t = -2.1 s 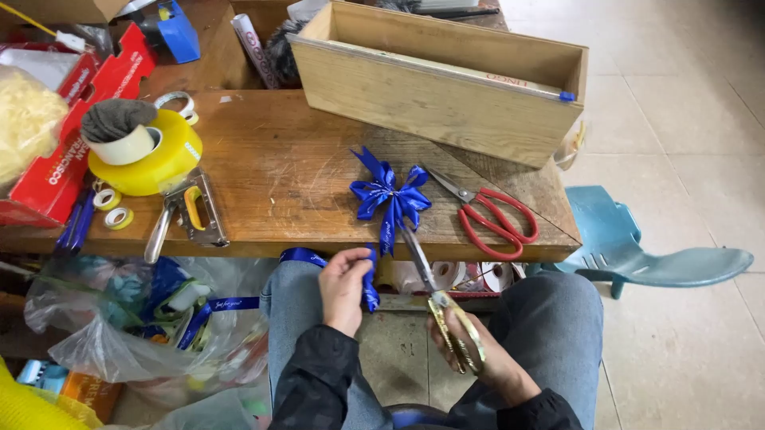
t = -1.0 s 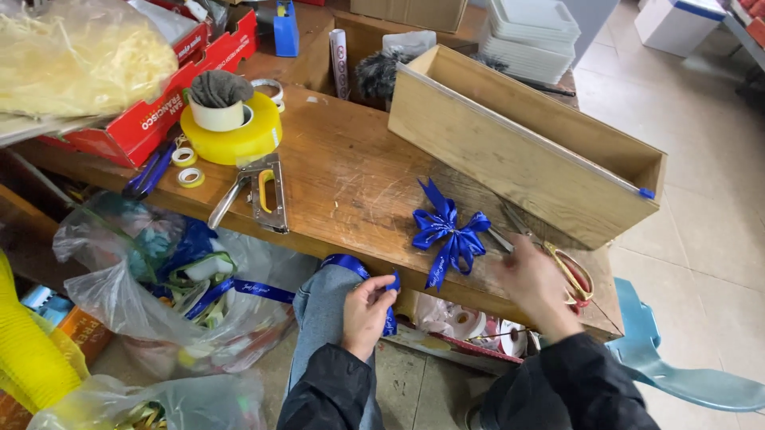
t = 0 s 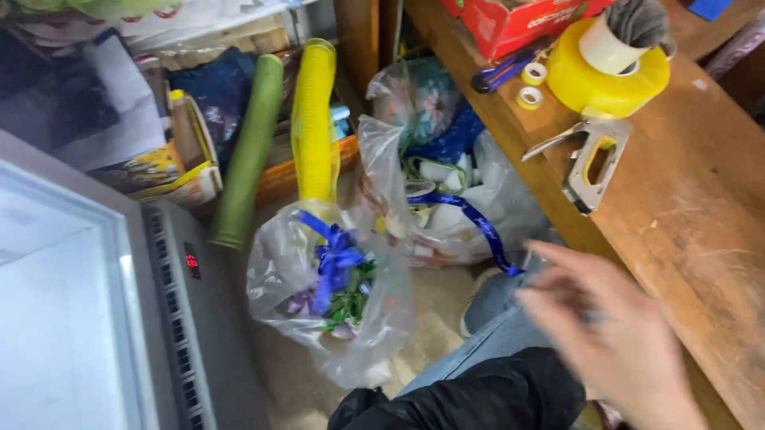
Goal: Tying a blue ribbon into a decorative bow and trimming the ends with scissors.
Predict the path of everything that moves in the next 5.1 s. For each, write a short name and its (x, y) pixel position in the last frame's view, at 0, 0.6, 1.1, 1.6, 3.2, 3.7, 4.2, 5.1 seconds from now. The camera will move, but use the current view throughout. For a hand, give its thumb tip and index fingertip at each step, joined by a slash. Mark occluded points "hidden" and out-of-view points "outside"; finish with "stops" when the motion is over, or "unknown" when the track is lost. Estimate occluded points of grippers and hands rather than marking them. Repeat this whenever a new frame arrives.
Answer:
long blue printed ribbon: (484, 227) outside (640, 358) (701, 419) outside outside outside outside
left hand: (641, 383)/(635, 371) (643, 389)/(659, 391) (521, 242)/(514, 236) (595, 198)/(610, 202) unknown
right hand: (520, 296)/(528, 246) outside/(627, 418) unknown

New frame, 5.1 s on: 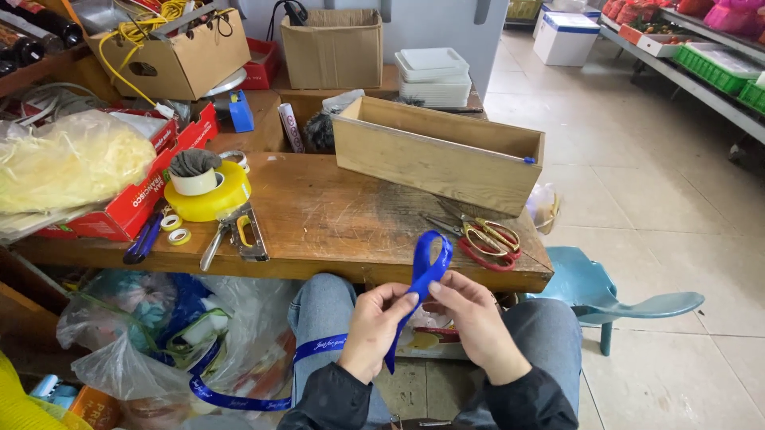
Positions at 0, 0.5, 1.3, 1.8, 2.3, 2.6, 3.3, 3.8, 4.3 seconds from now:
long blue printed ribbon: (424, 277) (425, 279) (413, 280) (419, 282) (420, 282) (405, 244) (420, 272) (424, 281) (422, 287)
left hand: (417, 296)/(422, 296) (418, 291)/(419, 292) (409, 291)/(409, 287) (412, 292)/(414, 289) (409, 300)/(406, 299) (396, 264)/(403, 254) (413, 288)/(418, 274) (419, 298)/(423, 278) (416, 305)/(419, 279)
right hand: (431, 288)/(427, 286) (424, 281)/(427, 283) (419, 293)/(416, 296) (422, 290)/(421, 295) (420, 291)/(422, 301) (442, 254)/(444, 239) (436, 284)/(428, 281) (427, 289)/(429, 292) (419, 291)/(424, 291)

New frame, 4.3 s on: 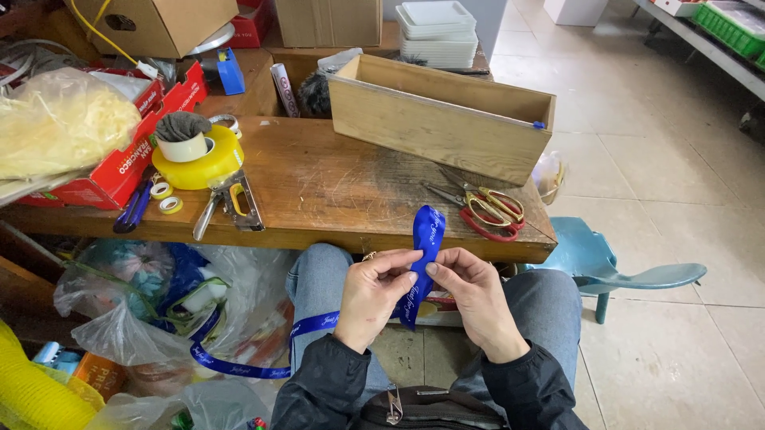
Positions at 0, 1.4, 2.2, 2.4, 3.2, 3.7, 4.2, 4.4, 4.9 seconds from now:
long blue printed ribbon: (423, 259) (431, 257) (455, 252) (493, 232) (452, 288) (448, 324) (340, 272) (434, 329) (439, 292)
left hand: (417, 277)/(420, 252) (417, 284)/(428, 253) (418, 280)/(410, 250) (415, 304)/(410, 279) (420, 90)/(416, 83) (459, 282)/(429, 278) (448, 304)/(453, 264) (436, 296)/(450, 293) (396, 284)/(401, 277)
right hand: (420, 263)/(425, 264) (417, 271)/(423, 269) (456, 252)/(456, 251) (502, 228)/(510, 236) (404, 359)/(413, 350) (393, 342)/(394, 330) (417, 358)/(409, 341) (424, 334)/(413, 317) (432, 288)/(431, 283)

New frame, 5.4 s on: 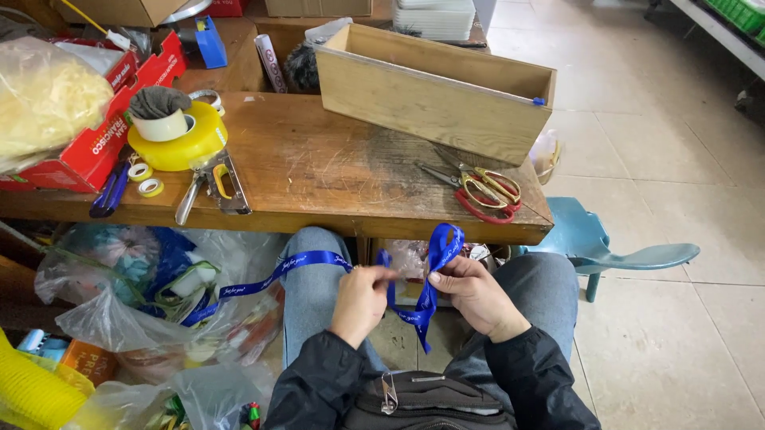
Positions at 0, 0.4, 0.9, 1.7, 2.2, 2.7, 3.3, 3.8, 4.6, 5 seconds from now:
long blue printed ribbon: (430, 282) (428, 289) (428, 286) (428, 288) (425, 259) (460, 265) (470, 263) (438, 257) (432, 263) (431, 263)
left hand: (388, 284)/(402, 280) (412, 286)/(413, 258) (417, 292)/(419, 261) (415, 303)/(422, 264) (380, 262)/(377, 241) (439, 271)/(449, 250) (375, 247)/(383, 239) (393, 260)/(401, 256) (410, 277)/(424, 248) (410, 278)/(424, 249)
right hand: (424, 276)/(419, 269) (422, 285)/(415, 274) (419, 287)/(412, 278) (419, 291)/(414, 279) (468, 259)/(451, 250) (497, 239)/(476, 235) (463, 264)/(466, 254) (435, 258)/(432, 255) (425, 271)/(421, 260) (424, 272)/(420, 260)

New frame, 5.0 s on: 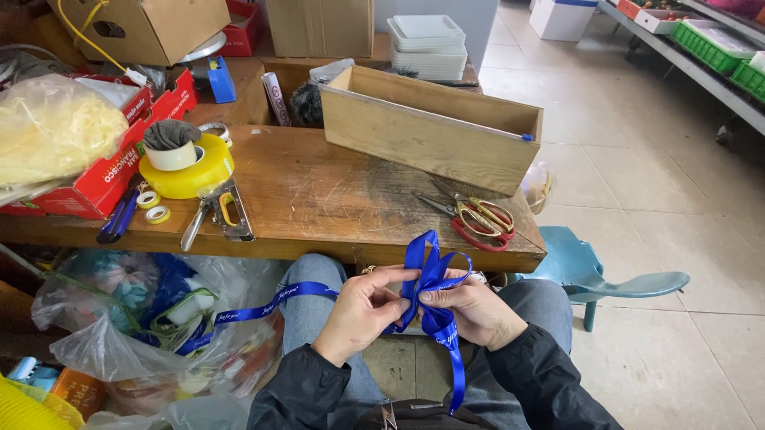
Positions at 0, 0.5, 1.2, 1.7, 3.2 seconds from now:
long blue printed ribbon: (428, 289) (426, 289) (425, 290) (427, 298) (723, 191)
left hand: (408, 304)/(420, 275) (402, 307)/(423, 275) (406, 310)/(425, 270) (400, 312)/(431, 276) (333, 226)/(340, 187)
right hand: (421, 298)/(417, 286) (422, 298)/(418, 291) (414, 298)/(419, 290) (413, 303)/(414, 294) (735, 194)/(714, 153)

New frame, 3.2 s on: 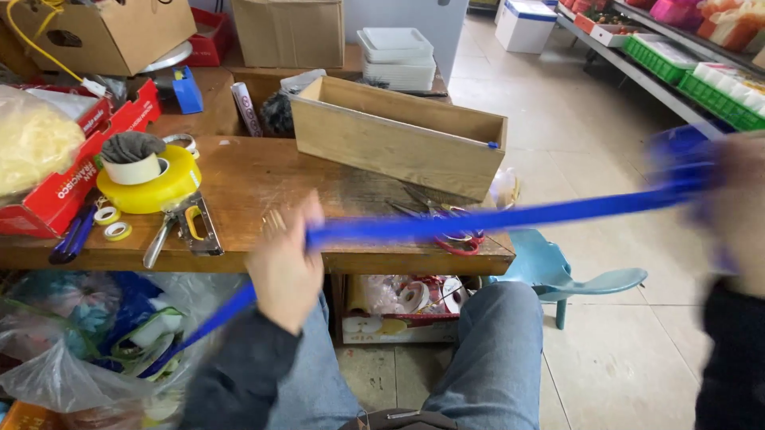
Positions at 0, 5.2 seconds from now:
left hand: (306, 236)/(312, 197) (316, 228)/(316, 213)
right hand: (681, 194)/(662, 157) (350, 182)/(353, 159)

